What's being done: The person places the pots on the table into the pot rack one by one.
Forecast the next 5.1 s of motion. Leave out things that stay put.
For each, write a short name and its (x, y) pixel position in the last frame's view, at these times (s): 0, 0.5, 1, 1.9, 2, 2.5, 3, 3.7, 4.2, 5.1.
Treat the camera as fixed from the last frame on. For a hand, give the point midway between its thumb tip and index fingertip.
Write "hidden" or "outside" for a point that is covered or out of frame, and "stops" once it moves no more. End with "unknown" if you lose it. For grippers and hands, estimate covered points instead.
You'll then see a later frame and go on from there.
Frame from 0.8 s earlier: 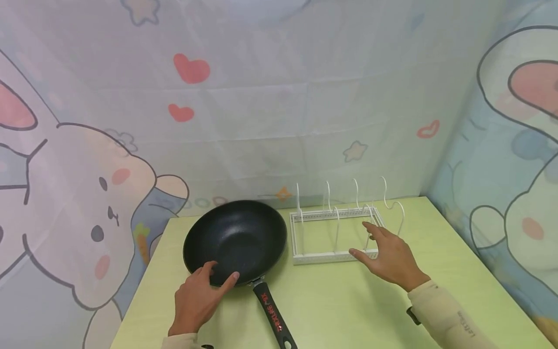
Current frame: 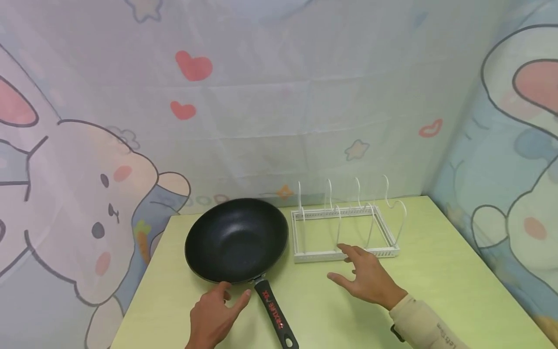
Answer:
black wok with long handle: (237, 241) (237, 241) (237, 241) (237, 241) (236, 241) (236, 241) (232, 229) (233, 205) (233, 187) (242, 178)
left hand: (242, 284) (257, 281) (263, 275) (268, 277) (268, 276) (269, 275) (268, 271) (277, 263) (276, 255) (288, 255)
right hand: (328, 255) (308, 274) (285, 297) (271, 316) (270, 317) (271, 317) (271, 317) (277, 311) (282, 292) (286, 282)

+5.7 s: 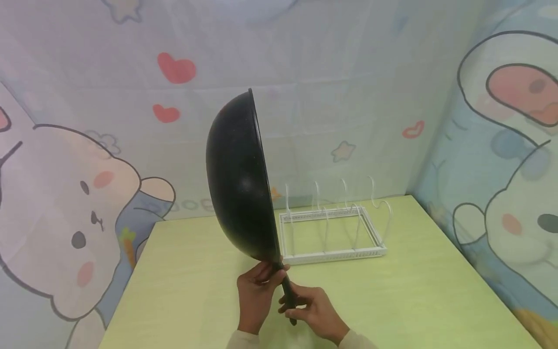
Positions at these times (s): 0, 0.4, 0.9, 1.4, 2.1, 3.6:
black wok with long handle: (242, 178) (274, 166) (292, 163) (306, 166) (310, 180) (309, 204)
left hand: (283, 258) (304, 249) (316, 245) (324, 245) (328, 252) (327, 262)
right hand: (279, 288) (298, 282) (309, 281) (319, 283) (324, 290) (330, 303)

